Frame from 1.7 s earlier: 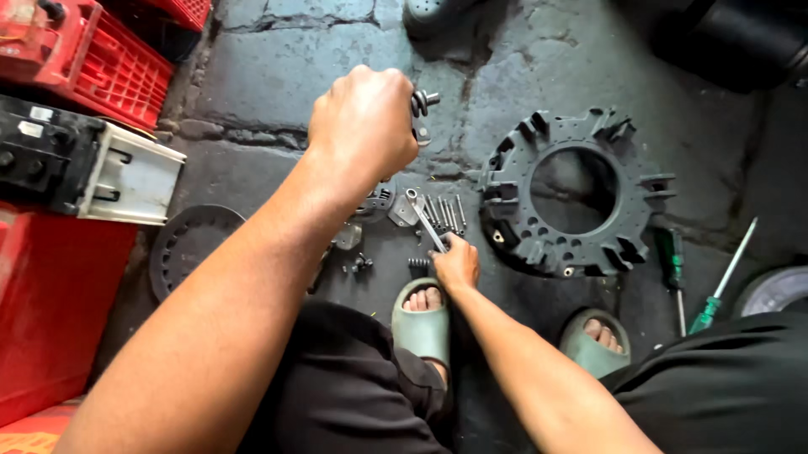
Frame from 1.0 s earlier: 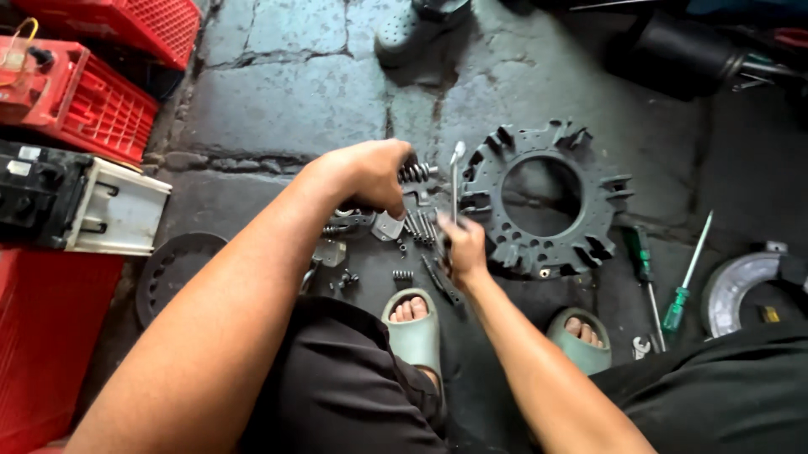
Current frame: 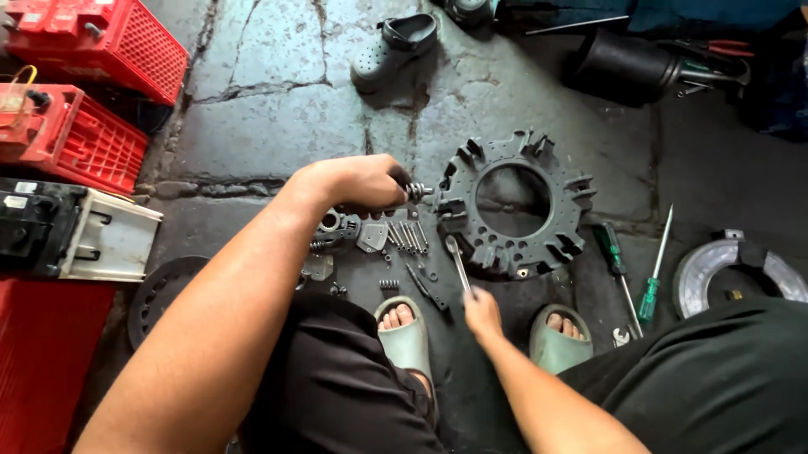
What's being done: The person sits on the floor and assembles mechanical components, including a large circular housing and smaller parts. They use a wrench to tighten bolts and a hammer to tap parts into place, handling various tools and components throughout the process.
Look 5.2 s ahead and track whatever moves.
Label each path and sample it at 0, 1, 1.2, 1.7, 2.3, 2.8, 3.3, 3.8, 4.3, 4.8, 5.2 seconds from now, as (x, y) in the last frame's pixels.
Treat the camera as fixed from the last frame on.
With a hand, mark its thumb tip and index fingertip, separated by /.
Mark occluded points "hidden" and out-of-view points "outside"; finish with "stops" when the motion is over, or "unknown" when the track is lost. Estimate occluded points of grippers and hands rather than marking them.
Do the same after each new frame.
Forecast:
silver ring wrench: (462, 275) (476, 307) stops
metal clutch lever with eye bolt: (401, 199) (425, 204) (412, 189) (406, 178) (410, 174) (415, 181) (418, 183) (418, 191) (399, 204) (403, 199) (402, 198)
steel coil spring: (413, 190) (480, 196) (461, 218) (407, 274) (394, 271) stops
left hand: (397, 201)/(400, 205) (427, 214)/(421, 197) (406, 185)/(404, 181) (403, 174)/(399, 169) (403, 171)/(398, 170) (408, 176)/(404, 176) (407, 179)/(421, 166) (430, 159)/(417, 126) (414, 177)/(387, 170) (411, 182)/(387, 183) (410, 182)/(385, 183)
right hand: (467, 290)/(467, 295) (487, 183)/(481, 187) (470, 224)/(468, 211) (408, 283)/(404, 273) (391, 289)/(410, 291) (381, 299)/(383, 294) (406, 219)/(404, 233) (431, 183)/(417, 179) (433, 242)/(433, 233) (433, 283)/(434, 271) (427, 267)/(434, 267)

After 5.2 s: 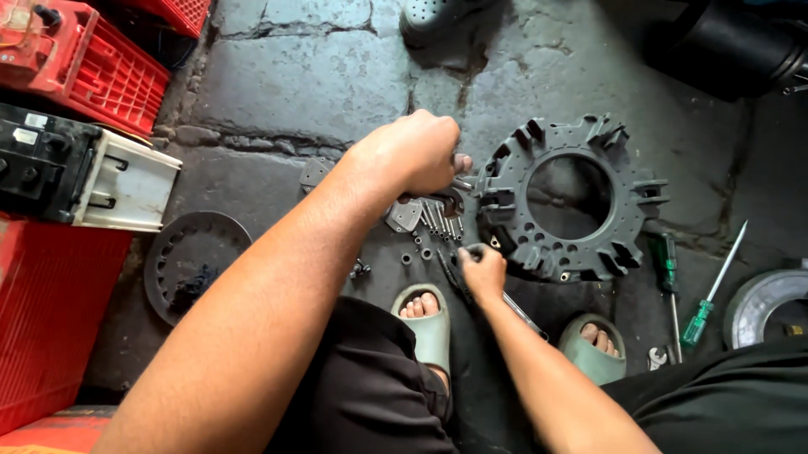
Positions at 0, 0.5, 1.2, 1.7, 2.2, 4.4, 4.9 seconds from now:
metal clutch lever with eye bolt: (454, 185) (451, 185) (458, 183) (464, 203) (514, 195) (292, 254) (292, 254)
flat dark metal link: hidden hidden (451, 206) (473, 232) (486, 297) (465, 273) (465, 273)
left hand: (468, 168)/(436, 163) (465, 165)/(437, 161) (471, 163)/(446, 160) (506, 183)/(486, 179) (553, 191)/(513, 183) (353, 357)/(340, 350) (387, 339)/(381, 341)
right hand: (460, 250)/(467, 250) (417, 260)/(411, 252) (439, 221)/(433, 205) (499, 198)/(479, 175) (481, 303)/(491, 270) unknown

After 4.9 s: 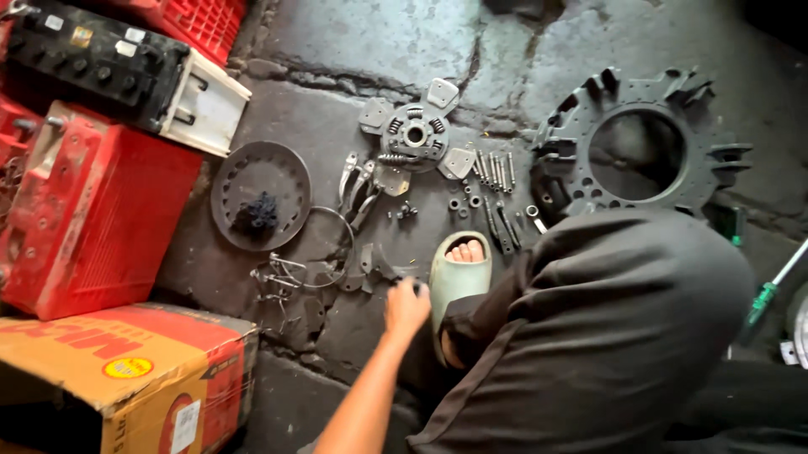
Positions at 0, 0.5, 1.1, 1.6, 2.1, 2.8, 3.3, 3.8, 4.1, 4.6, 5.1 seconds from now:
silver ring wrench: (538, 222) (538, 222) (538, 222) (538, 222) (538, 222) (538, 222) (538, 222) (538, 222) (538, 222) (566, 269) outside
clutch lever with spring and nut: (385, 170) (391, 181) (398, 192) (417, 187) (431, 153) hidden outside outside outside outside outside
left hand: (424, 285)/(418, 286) (392, 165)/(394, 161) (392, 185)/(373, 172) (428, 182)/(397, 157) (433, 145)/(431, 140) outside unknown

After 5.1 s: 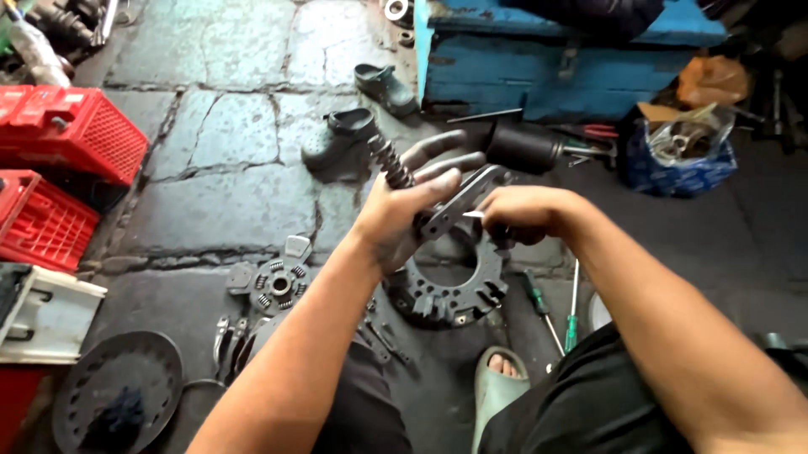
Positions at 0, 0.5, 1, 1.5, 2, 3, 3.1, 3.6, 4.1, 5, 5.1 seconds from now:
silver ring wrench: (477, 216) (489, 139) (555, 58) (549, 111) (541, 120) (550, 146) (526, 213) (580, 134) (545, 130) (569, 125) (566, 128)
clutch lever with spring and nut: (436, 195) (479, 195) (454, 197) (487, 210) (497, 214) (463, 179) (451, 166) (475, 185) (482, 202) stops
left hand: (451, 178)/(460, 138) (504, 219)/(487, 176) (451, 216)/(443, 197) (466, 232)/(460, 217) (480, 236)/(480, 215) (465, 183)/(450, 183) (457, 165)/(441, 168) (477, 194)/(462, 187) (472, 218)/(470, 213) stops
right hand: (486, 230)/(492, 236) (494, 177)/(489, 189) (534, 100)/(528, 121) (529, 91)/(533, 137) (524, 105)/(524, 142) (485, 165)/(482, 164) (483, 182)/(471, 156) (528, 158)/(519, 174) (514, 163)/(511, 188) stops

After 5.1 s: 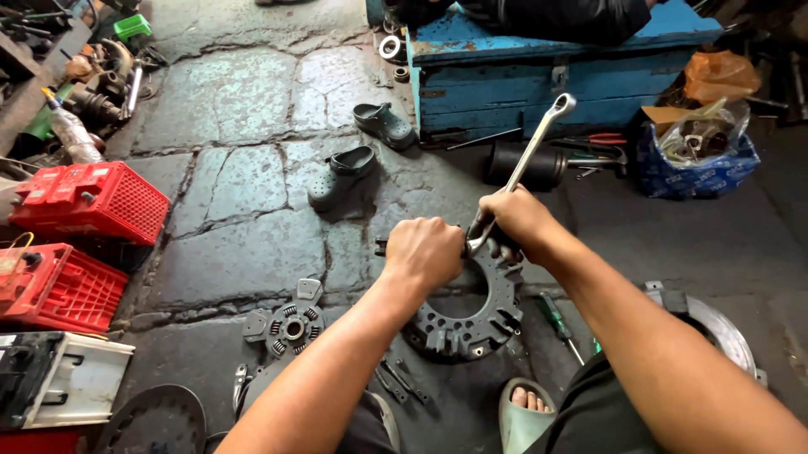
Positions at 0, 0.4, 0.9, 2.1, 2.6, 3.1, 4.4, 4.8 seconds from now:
silver ring wrench: (520, 170) (506, 246) (510, 187) (527, 167) (537, 197) (497, 178) (531, 141) (501, 152)
clutch lever with spring and nut: (460, 243) (423, 218) (447, 239) (463, 238) (454, 217) (455, 221) (478, 238) (481, 247)
left hand: (445, 254)/(444, 250) (428, 227)/(412, 223) (434, 245)/(428, 245) (449, 248)/(449, 248) (454, 224)/(442, 222) (456, 229)/(439, 225) (469, 252)/(462, 247) (464, 249)/(464, 253)
right hand: (484, 208)/(480, 229) (461, 218)/(461, 214) (468, 214)/(468, 229) (488, 206)/(484, 227) (485, 186)/(479, 192) (466, 204)/(491, 224) (517, 139)/(515, 174) (489, 150)/(488, 184)

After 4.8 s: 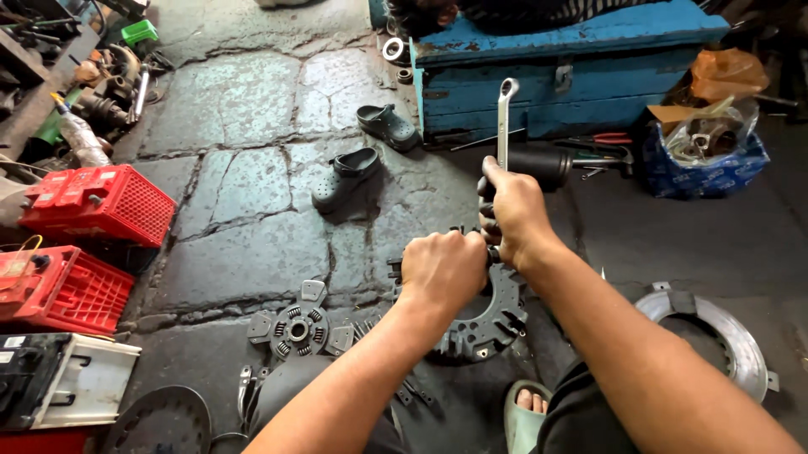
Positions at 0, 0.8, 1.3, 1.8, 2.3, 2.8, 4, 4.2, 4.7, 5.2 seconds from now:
silver ring wrench: (502, 158) (491, 153) (495, 267) (534, 165) (522, 197) (498, 296) (547, 187) (507, 158) (467, 179) (461, 174)
clutch lever with spring and nut: (484, 253) (462, 249) (424, 218) (444, 235) (446, 242) (419, 228) (434, 226) stops
left hand: (466, 256)/(467, 259) (459, 253)/(447, 253) (423, 224)/(411, 224) (434, 245)/(427, 242) (427, 250)/(425, 252) (417, 232)/(407, 233) (447, 237)/(421, 233) (463, 232)/(428, 218) (453, 239)/(430, 227) (453, 240)/(429, 227)
right hand: (490, 156)/(489, 191) (457, 165)/(463, 201) (444, 233)/(442, 217) (481, 202)/(473, 220) (468, 223)/(465, 239) (448, 246)/(443, 233) (488, 186)/(480, 196) (476, 190)/(469, 202) (451, 215)/(453, 220) (446, 214)/(445, 215)

